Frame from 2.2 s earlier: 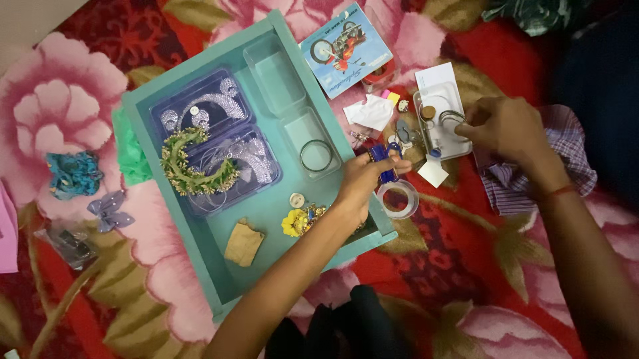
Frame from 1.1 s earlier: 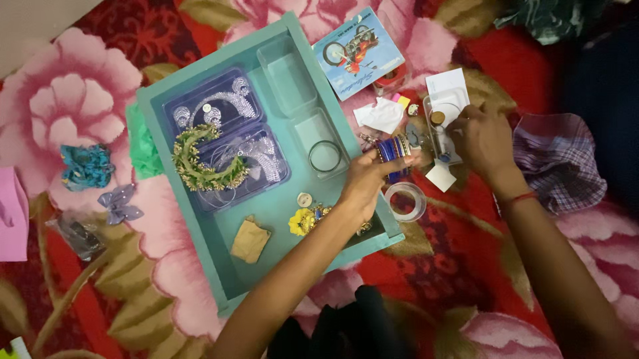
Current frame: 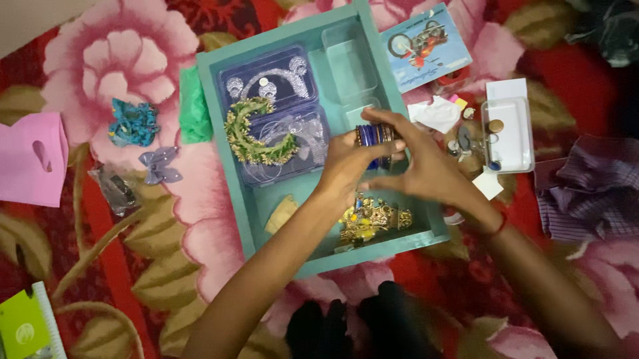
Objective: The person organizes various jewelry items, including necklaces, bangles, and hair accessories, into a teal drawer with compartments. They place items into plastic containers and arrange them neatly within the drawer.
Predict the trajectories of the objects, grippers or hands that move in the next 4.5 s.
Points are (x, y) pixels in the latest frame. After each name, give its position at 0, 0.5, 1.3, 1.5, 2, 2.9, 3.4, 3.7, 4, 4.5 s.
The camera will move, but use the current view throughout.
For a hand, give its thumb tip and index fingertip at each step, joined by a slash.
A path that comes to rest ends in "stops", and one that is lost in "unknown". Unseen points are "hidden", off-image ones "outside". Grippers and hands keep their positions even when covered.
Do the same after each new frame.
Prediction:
stack of blue bangles: (372, 146) (377, 132) (372, 143) (369, 138) (365, 131) (370, 125) (370, 127) (369, 126) stops
silver bangles: (386, 146) (383, 128) (368, 140) (364, 131) (357, 119) (376, 148) stops
left hand: (397, 147)/(392, 140) (362, 110)/(379, 109) (369, 165)/(364, 149) (366, 166)/(361, 145) (368, 183)/(375, 165) (357, 152)/(366, 122) (362, 162)/(383, 123) (358, 161)/(383, 123) (363, 166)/(376, 120) (441, 154)/(453, 145)
right hand: (370, 188)/(371, 113) (372, 163)/(358, 122) (383, 160)/(361, 133) (383, 149)/(353, 124) (375, 133)/(374, 121) (395, 176)/(392, 173) (392, 171)/(383, 164) (393, 173)/(385, 164) (395, 163)/(388, 158) (515, 160)/(531, 154)

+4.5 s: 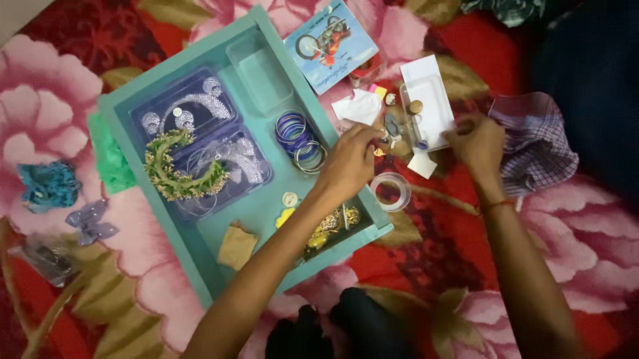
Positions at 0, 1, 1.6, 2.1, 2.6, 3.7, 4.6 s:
clear plastic container: (427, 114) (293, 186) (229, 214) (247, 218) (244, 216) (214, 223) (214, 224)
brown paper packet: hidden hidden (221, 245) (281, 215) (287, 199) (282, 210) (282, 210)
left hand: (370, 146)/(380, 134) (245, 169)/(223, 165) (181, 228)/(183, 215) (214, 225)/(214, 218) (213, 222)/(215, 222) (257, 198)/(260, 177) (315, 142)/(316, 123)
right hand: (446, 132)/(459, 123) (324, 162)/(318, 153) (251, 235)/(230, 221) (309, 207)/(303, 201) (312, 187)/(301, 178) (295, 179)/(286, 173) (339, 61)/(325, 40)

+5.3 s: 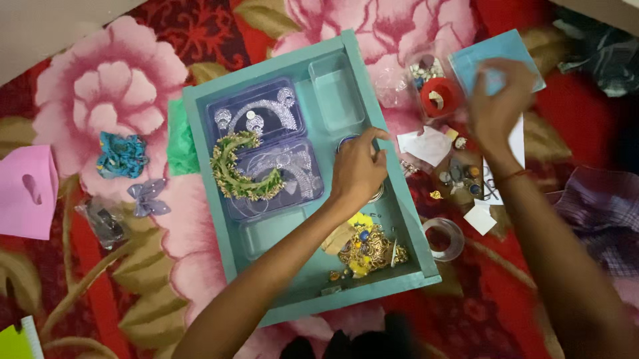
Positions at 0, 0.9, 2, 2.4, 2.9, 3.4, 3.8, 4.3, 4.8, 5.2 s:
blue motorcycle picture card: (496, 64) (487, 82) stops
red tape roll: (440, 98) (439, 101) (362, 173) (453, 158) (427, 169) stops
clear container with gold label: (432, 85) (431, 91) (348, 148) (341, 177) (340, 194) (339, 206) (339, 214) (337, 228) (337, 226) (317, 199)
bunch of small hair clips and trinkets: (426, 70) (426, 80) (330, 140) (328, 173) (330, 198) (329, 222) (320, 234) (328, 235) (333, 229) (384, 211)
left hand: (382, 155)/(384, 140) (377, 153)/(379, 122) (331, 165)/(334, 155) (313, 189)/(319, 175) (313, 203)/(310, 185) (314, 205)/(314, 194) (315, 197)/(322, 201) (327, 195)/(329, 214) (320, 190)/(331, 205) (290, 196)/(298, 183)
right hand: (483, 75)/(500, 58) (432, 125)/(426, 110) (355, 193)/(363, 173) (471, 150)/(474, 148) (435, 161)/(437, 152) (329, 244)/(312, 192) (317, 253)/(316, 223) (336, 252)/(315, 223) (315, 247)/(317, 239) (359, 222)/(365, 217)

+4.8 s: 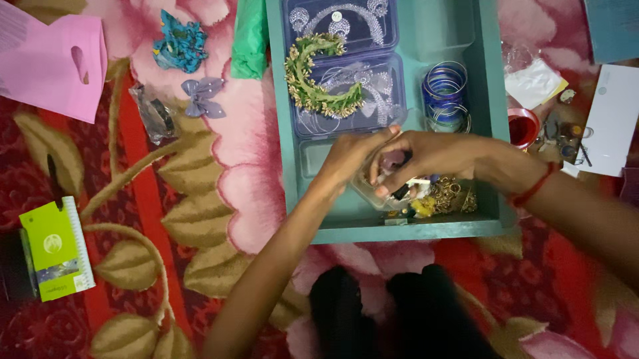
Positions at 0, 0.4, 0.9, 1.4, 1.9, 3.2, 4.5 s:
clear plastic container: (321, 158) (321, 158) (321, 158) (329, 176) (333, 188) (342, 202) (341, 200)
brown paper packet: (397, 181) (397, 181) (397, 181) (397, 181) (397, 181) (397, 167) (392, 128)
clear container with gold label: (389, 175) (373, 141) (372, 127) (365, 149) (384, 144) (338, 160) (338, 160)
bunch of small hair clips and trinkets: (404, 179) (466, 169) (438, 194) (433, 191) (427, 188) stops
left hand: (387, 131)/(393, 150) (356, 132)/(360, 118) (350, 143)/(345, 106) (349, 161)/(324, 115) (335, 209)/(343, 197) (335, 210)/(333, 194) (355, 151)/(356, 135)
right hand: (380, 195)/(378, 186) (432, 176)/(434, 172) (428, 202)/(425, 193) (401, 163)/(403, 140) (433, 128)/(426, 116) (412, 153)/(412, 142) (403, 143)/(411, 124)

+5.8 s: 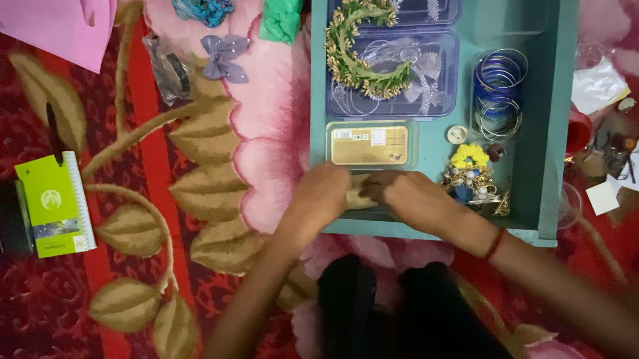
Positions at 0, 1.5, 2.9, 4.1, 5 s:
silver pearl earrings: hidden (478, 155) (386, 192) (378, 182) (378, 182)
white butterfly hair clip: hidden hidden hidden (465, 203) (558, 57)
left hand: (335, 193)/(336, 191) (475, 181)/(491, 160) (380, 194)/(389, 180) (448, 195)/(449, 184) (451, 138)/(459, 116)
right hand: (384, 199)/(364, 193) (512, 160)/(498, 149) (471, 174)/(462, 164) (482, 200)/(470, 181) (567, 69)/(558, 68)

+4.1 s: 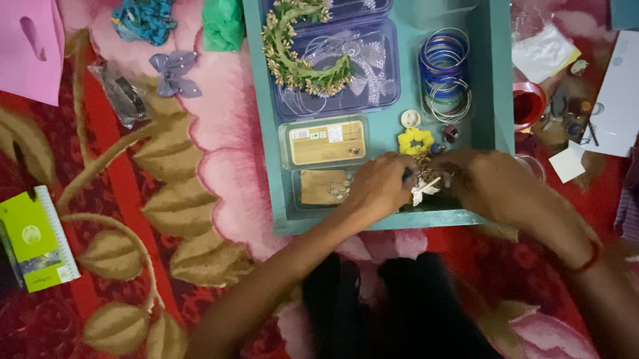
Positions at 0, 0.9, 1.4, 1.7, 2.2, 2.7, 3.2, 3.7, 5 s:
white butterfly hair clip: (424, 188) (483, 34) outside outside stops
lavender bow hair clip: (174, 74) (174, 74) (174, 74) (174, 74) (174, 74) (163, 44) (156, 71) (221, 82) (283, 108)
blue patterned scrunchie: (144, 20) (144, 20) (144, 20) (144, 20) (144, 20) (144, 20) outside (279, 40) (318, 148)
left hand: (412, 182)/(413, 171) (403, 126)/(408, 103) (408, 44)/(417, 14) (404, 38)/(416, 14) (356, 40)/(358, 13) (173, 60)/(151, 44) (172, 76)/(162, 66) (233, 97)/(240, 90) (296, 112)/(294, 100)
right hand: (441, 183)/(429, 165) (497, 44)/(491, 43) outside outside (362, 4)/outside (192, 20)/(170, 2) (171, 21)/(153, 1) (313, 43)/(288, 16) (354, 148)/(321, 141)

